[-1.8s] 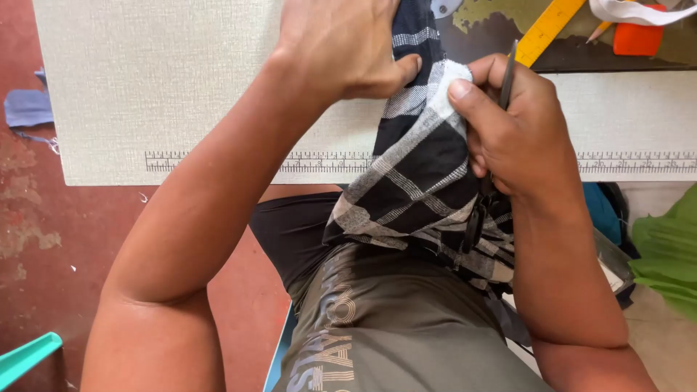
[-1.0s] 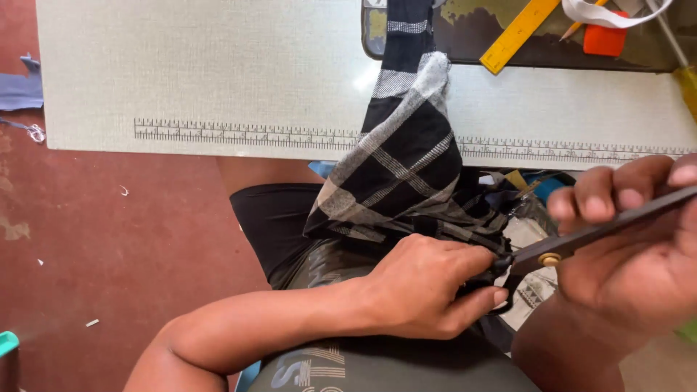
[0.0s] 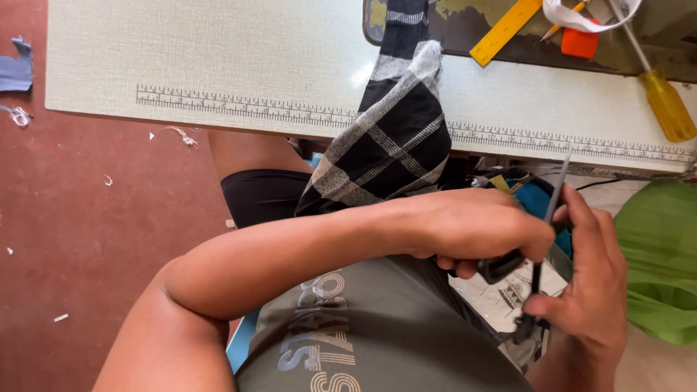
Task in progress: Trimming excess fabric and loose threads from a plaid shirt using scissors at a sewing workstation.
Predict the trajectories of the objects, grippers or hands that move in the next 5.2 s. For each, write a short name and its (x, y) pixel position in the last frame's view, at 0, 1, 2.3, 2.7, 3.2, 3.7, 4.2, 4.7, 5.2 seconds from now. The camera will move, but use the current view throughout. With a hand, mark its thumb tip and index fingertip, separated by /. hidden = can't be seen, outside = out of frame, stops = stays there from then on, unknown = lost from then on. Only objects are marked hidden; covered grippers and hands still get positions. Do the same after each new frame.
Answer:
black and white plaid shirt: (387, 147) (388, 152) (393, 114) (394, 122) (391, 125) (391, 148) (366, 125) (381, 122) (384, 117)
black tailor's scissors: (539, 250) (493, 94) (452, 46) (471, 66) (464, 78) (529, 90) (504, 71) (465, 69) (486, 82)
left hand: (541, 246)/(503, 251) (391, 33)/(389, 23) outside/(388, 19) (390, 7)/(380, 40) (380, 13)/(376, 50) (401, 59)/(385, 39) (380, 24)/(378, 18) (384, 3)/(384, 30) (379, 3)/(377, 30)
right hand: (534, 310)/(573, 189) (504, 135)/(506, 85) (473, 75)/(463, 44) (496, 97)/(484, 63) (484, 105)/(473, 72) (531, 119)/(525, 84) (504, 98)/(504, 68) (484, 91)/(473, 59) (508, 111)/(491, 76)

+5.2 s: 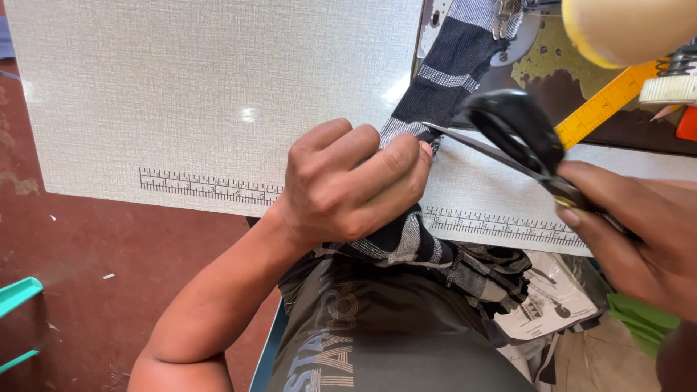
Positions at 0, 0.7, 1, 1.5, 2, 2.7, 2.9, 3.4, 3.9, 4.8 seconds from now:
black and white plaid shirt: (412, 240) (397, 244) (392, 238) (415, 254) (411, 250) (413, 255) (412, 256) (377, 202) (373, 218) (404, 186)
black tailor's scissors: (547, 174) (619, 210) (635, 204) (558, 175) (541, 166) (531, 173) (528, 175) (637, 218) (616, 214) (517, 183)
left hand: (419, 135)/(413, 162) (398, 141)/(405, 163) (397, 127)/(401, 134) (415, 150)/(400, 190) (381, 166)/(398, 192) (398, 171)/(397, 198) (399, 173)/(397, 197) (366, 230)/(380, 244) (382, 255)/(390, 256) (404, 187)/(402, 209)
right hand: (568, 221)/(554, 168) (611, 238)/(603, 224) (620, 230)/(619, 189) (563, 219)/(559, 166) (551, 207)/(550, 154) (549, 211)/(544, 158) (546, 215)/(544, 160) (617, 240)/(609, 242) (597, 234)/(587, 231) (536, 220)/(526, 175)

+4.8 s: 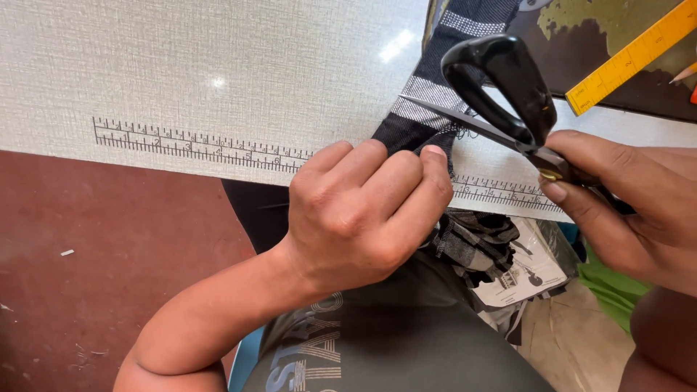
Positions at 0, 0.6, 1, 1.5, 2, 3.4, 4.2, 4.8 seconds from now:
black and white plaid shirt: (430, 142) (413, 171) (399, 182) (392, 186) (384, 199) (372, 174) (371, 203) (352, 223)
black tailor's scissors: (536, 147) (550, 163) (594, 187) (589, 193) (536, 187) (570, 216) (599, 211) (574, 224)
left hand: (432, 142)/(425, 170) (421, 180)/(410, 211) (410, 197)/(397, 230) (409, 206)/(390, 247) (404, 219)/(383, 261) (380, 180)/(377, 201) (382, 212)/(365, 264) (372, 248)/(352, 300)
right hand: (553, 186)/(547, 138) (563, 195)/(557, 142) (589, 217)/(580, 184) (588, 228)/(586, 199) (559, 233)/(544, 177) (555, 241)/(557, 196) (596, 233)/(590, 204) (573, 260)/(570, 236)

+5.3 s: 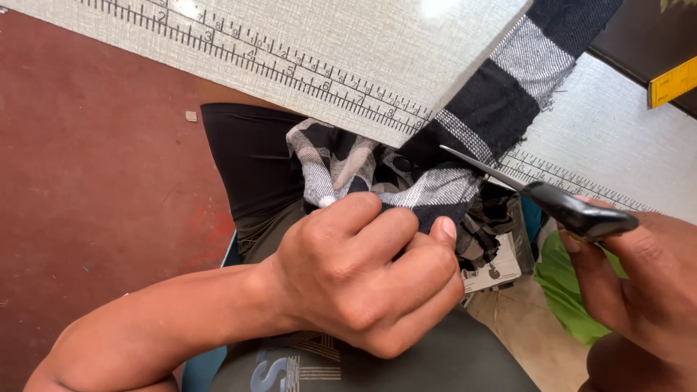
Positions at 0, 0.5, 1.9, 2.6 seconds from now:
black and white plaid shirt: (408, 187) (429, 163) (412, 178) (383, 205)
black tailor's scissors: (561, 207) (606, 242) (561, 216) (567, 246)
left hand: (450, 222)/(405, 279) (457, 163)/(444, 170) (459, 189)/(417, 238) (435, 252)/(399, 294)
right hand: (573, 243)/(581, 198) (586, 257)/(596, 217) (553, 234)/(556, 203) (549, 261)/(550, 225)

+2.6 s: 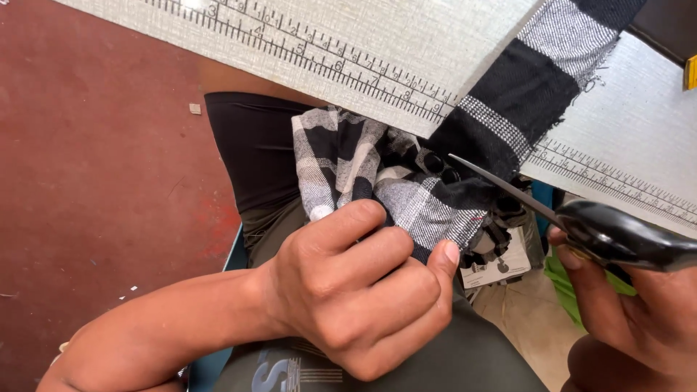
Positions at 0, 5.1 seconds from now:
black and white plaid shirt: (397, 191) (409, 160)
right hand: (568, 250)/(570, 212) (688, 297)/(664, 266)

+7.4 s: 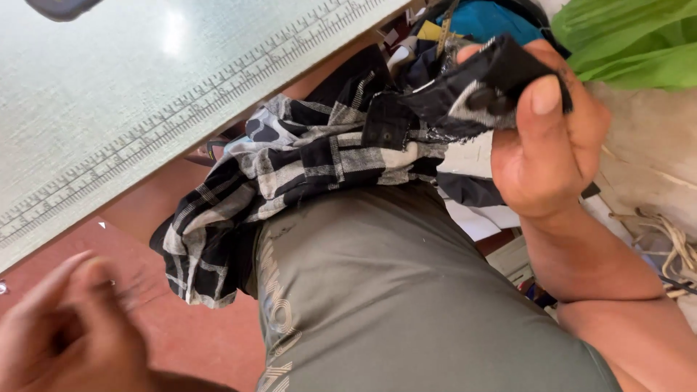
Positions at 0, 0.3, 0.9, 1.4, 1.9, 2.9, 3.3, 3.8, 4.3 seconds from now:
black and white plaid shirt: (294, 163) (294, 163) (304, 162) (339, 179) (261, 236) (203, 266) (184, 249) (151, 262) (181, 250)
black shirt cuff with snaps: (474, 96) (500, 86) (482, 92) (482, 92) (482, 92) hidden hidden hidden hidden
left hand: (87, 259)/(87, 255) (43, 317)/(44, 383) (153, 255)/(144, 237) (265, 145)/(271, 113) (233, 331)/(256, 322) outside outside outside outside
right hand: (542, 89)/(492, 57) (559, 54)/(557, 32) (432, 123)/(432, 97) (561, 261)/(571, 255) unknown

